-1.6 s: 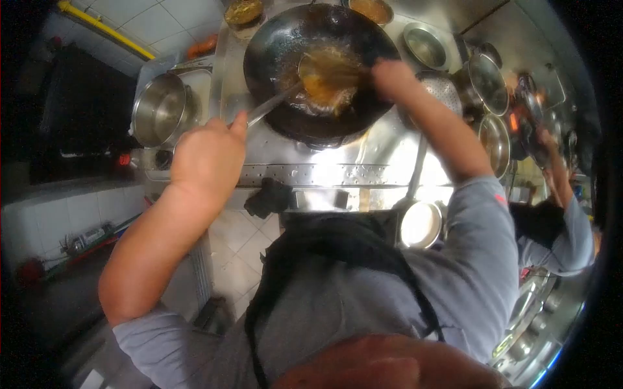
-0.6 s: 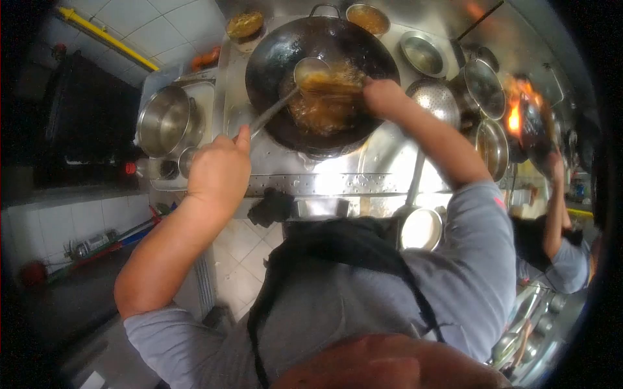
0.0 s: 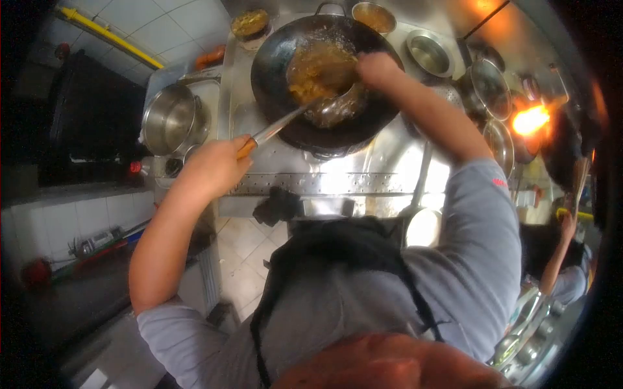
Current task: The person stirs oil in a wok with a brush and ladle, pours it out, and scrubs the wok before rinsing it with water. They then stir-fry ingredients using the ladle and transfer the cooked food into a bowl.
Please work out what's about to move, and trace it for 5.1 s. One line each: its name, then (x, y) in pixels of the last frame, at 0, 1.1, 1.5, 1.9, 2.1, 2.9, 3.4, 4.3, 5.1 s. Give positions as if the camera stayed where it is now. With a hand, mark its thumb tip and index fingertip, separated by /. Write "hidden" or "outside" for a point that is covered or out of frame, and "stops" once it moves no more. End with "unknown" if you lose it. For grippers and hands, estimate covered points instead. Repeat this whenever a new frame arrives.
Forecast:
long steel ladle with wooden grip: (284, 122) (292, 114) (278, 105) (271, 94) (283, 103) (266, 106) (297, 134) (292, 123) (278, 96)
bamboo wok brush: (341, 73) (347, 71) (355, 71) (358, 76) (380, 26) (385, 38) (403, 72) (344, 76) (392, 7)
left hand: (249, 160)/(249, 141) (253, 153)/(255, 132) (227, 145)/(240, 118) (235, 105)/(236, 95) (242, 141)/(228, 137) (275, 179)/(268, 187) (264, 174)/(254, 171) (271, 147)/(272, 125) (257, 159)/(243, 157)
right hand: (366, 75)/(366, 69) (376, 73)/(373, 69) (383, 78)/(383, 77) (386, 80)/(385, 75) (404, 55)/(403, 31) (379, 107)/(394, 70) (411, 111)/(426, 81) (364, 76)/(365, 74) (401, 49)/(407, 20)

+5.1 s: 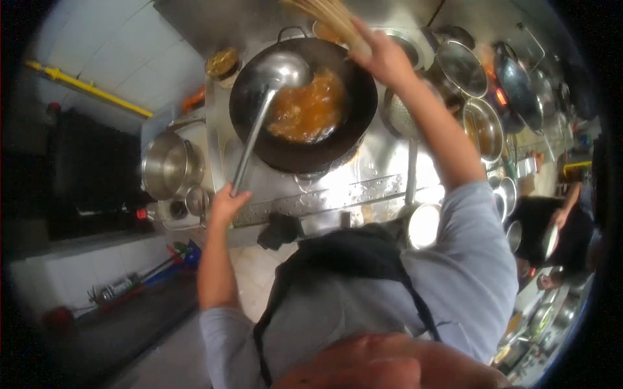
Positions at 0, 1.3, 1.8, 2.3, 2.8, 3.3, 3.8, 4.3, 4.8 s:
long steel ladle with wooden grip: (256, 129) (183, 165) (158, 171) (159, 171) (163, 176) stops
bamboo wok brush: (336, 19) (291, 110) (295, 92) (288, 81) (289, 69) (314, 70) (333, 130) (321, 129) (321, 130)
dark cloth: (279, 230) (279, 230) (279, 230) (279, 230) (284, 228) (274, 236) (275, 249) (277, 234) (306, 210)
left hand: (248, 190)/(236, 191) (223, 221)/(214, 223) (178, 200)/(178, 203) (177, 198)/(176, 202) (278, 236)/(266, 226) (272, 247)/(268, 235) (267, 263)/(267, 240) (278, 241)/(268, 227) (289, 200)/(297, 199)
right hand: (354, 58)/(354, 28) (328, 129)/(315, 102) (311, 105)/(318, 101) (311, 97)/(310, 92) (316, 90)/(315, 84) (332, 81)/(332, 76) (365, 129)/(355, 119) (349, 126)/(341, 116) (343, 122)/(345, 117)

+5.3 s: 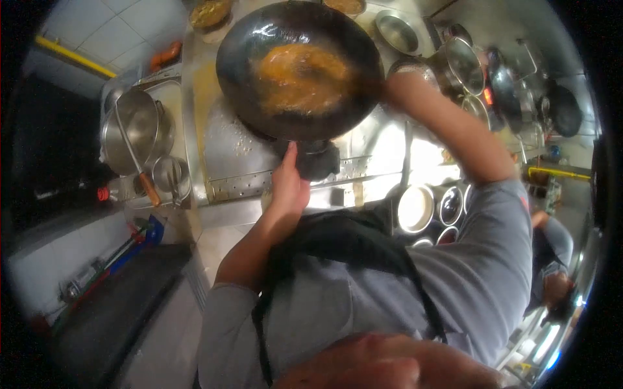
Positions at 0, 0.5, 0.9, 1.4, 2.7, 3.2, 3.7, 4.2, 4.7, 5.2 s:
bamboo wok brush: (350, 83) (294, 105) (277, 69) (267, 65) (327, 76) (347, 82) (347, 92) (325, 105) (329, 44) (302, 30)
dark cloth: (316, 160) (302, 160) (303, 161) (316, 165) (315, 165) (314, 165) (313, 166) (315, 166) (313, 167) (309, 165)
left hand: (308, 147)/(301, 139) (294, 144)/(296, 141) (293, 141)/(298, 139) (305, 142)/(311, 143) (302, 144)/(311, 145) (304, 144)/(312, 145) (307, 147)/(314, 147) (302, 146)/(309, 147) (308, 158)/(309, 141) (305, 141)/(312, 141)
right hand: (389, 99)/(386, 89) (334, 110)/(323, 95) (319, 87)/(315, 80) (306, 84)/(300, 74) (349, 83)/(351, 77) (373, 87)/(363, 72) (373, 101)/(368, 91) (354, 111)/(343, 97) (348, 70)/(344, 60) (327, 53)/(331, 52)

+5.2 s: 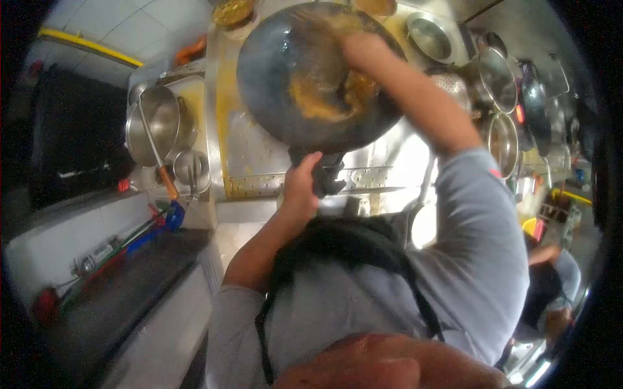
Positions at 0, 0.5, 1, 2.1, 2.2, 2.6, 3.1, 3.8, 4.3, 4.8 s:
large black wok: (321, 77) (324, 99) (330, 124) (404, 122) (408, 123) (332, 101) (328, 77) stops
bamboo wok brush: (323, 34) (403, 113) (416, 104) (422, 119) (421, 117) (413, 117) (387, 70) (351, 20) outside (376, 33)
dark cloth: (326, 173) (328, 225) (317, 269) (479, 257) (480, 257) (307, 239) (342, 183) (341, 178) (346, 182) (341, 180)
left hand: (320, 153)/(328, 152) (319, 180)/(325, 176) (307, 215)/(310, 210) (436, 222)/(415, 202) (433, 225)/(418, 199) (287, 205)/(263, 181) (325, 155)/(328, 154) (315, 164)/(329, 159) (333, 159)/(335, 156) (332, 164)/(333, 159)
right hand: (350, 59)/(354, 58) (415, 150)/(421, 115) (423, 142)/(437, 114) (420, 140)/(426, 127) (416, 141)/(421, 129) (404, 151)/(420, 129) (410, 9)/outside (345, 39)/(360, 18) (390, 42)/(402, 13) (379, 67)/(385, 48)

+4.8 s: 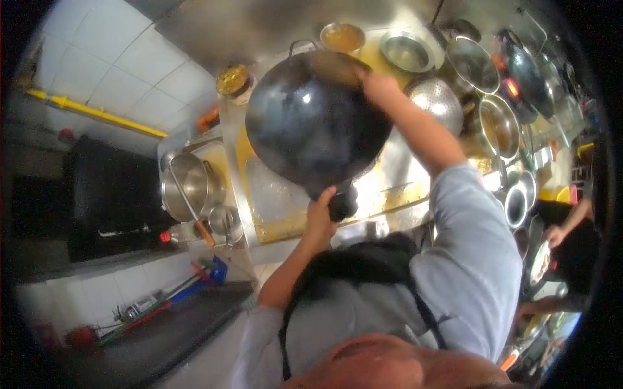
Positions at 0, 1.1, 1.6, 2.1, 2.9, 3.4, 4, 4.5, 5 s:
long steel ladle with wooden grip: (185, 198) (185, 198) (185, 198) (185, 198) (185, 198) (189, 204) (321, 195) (544, 201) (522, 176)
bamboo wok brush: (341, 71) (351, 47) (342, 47) (393, 67) (399, 194) (399, 201) stops
dark cloth: (339, 202) (343, 202) (337, 215) (305, 248) (305, 252) stops
left hand: (337, 193)/(338, 189) (335, 187)/(336, 185) (335, 204)/(330, 196) (309, 253)/(296, 241) (308, 261)/(287, 245) (206, 219)/(201, 223) (333, 298)/(338, 284) (358, 273)/(359, 260) (372, 273)/(371, 262)
right hand: (352, 99)/(356, 81) (366, 83)/(362, 54) (359, 86)/(357, 59) (390, 111)/(393, 98) (396, 240)/(400, 223) (375, 257)/(375, 239) (333, 264)/(332, 243) (529, 243)/(540, 220) (526, 178)/(526, 182)

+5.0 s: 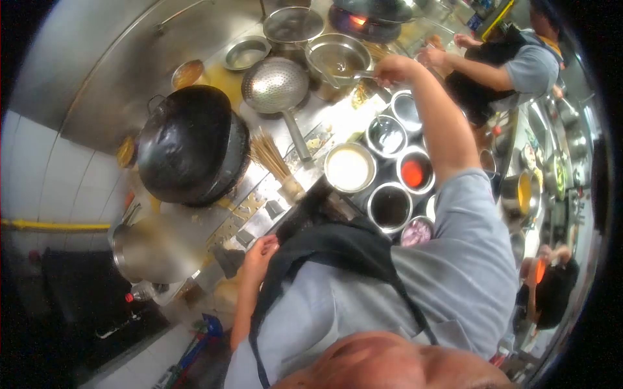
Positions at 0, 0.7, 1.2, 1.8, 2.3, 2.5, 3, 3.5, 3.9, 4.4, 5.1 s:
long steel ladle with wooden grip: (365, 75) (378, 87) (342, 75) (216, 147) (205, 141) (199, 140) (176, 156) (195, 151) (196, 164) (217, 149) (199, 163)
left hand: (276, 244)/(273, 235) (273, 241)/(270, 232) (263, 248)/(262, 239) (231, 267)/(229, 259) (224, 283)/(222, 277) (224, 284)/(222, 280) (245, 286)/(242, 284) (237, 282)/(234, 279) (241, 290)/(239, 288) (254, 298)/(253, 298) (259, 302)/(261, 300)
right hand: (375, 73)/(378, 77) (401, 88)/(404, 93) (381, 73)/(390, 86) (263, 149)/(264, 153) (247, 166)/(236, 144) (227, 160)/(220, 143) (187, 162)/(190, 164) (225, 175)/(217, 154) (216, 177)/(214, 165) (254, 153)/(247, 144) (216, 177)/(216, 165)

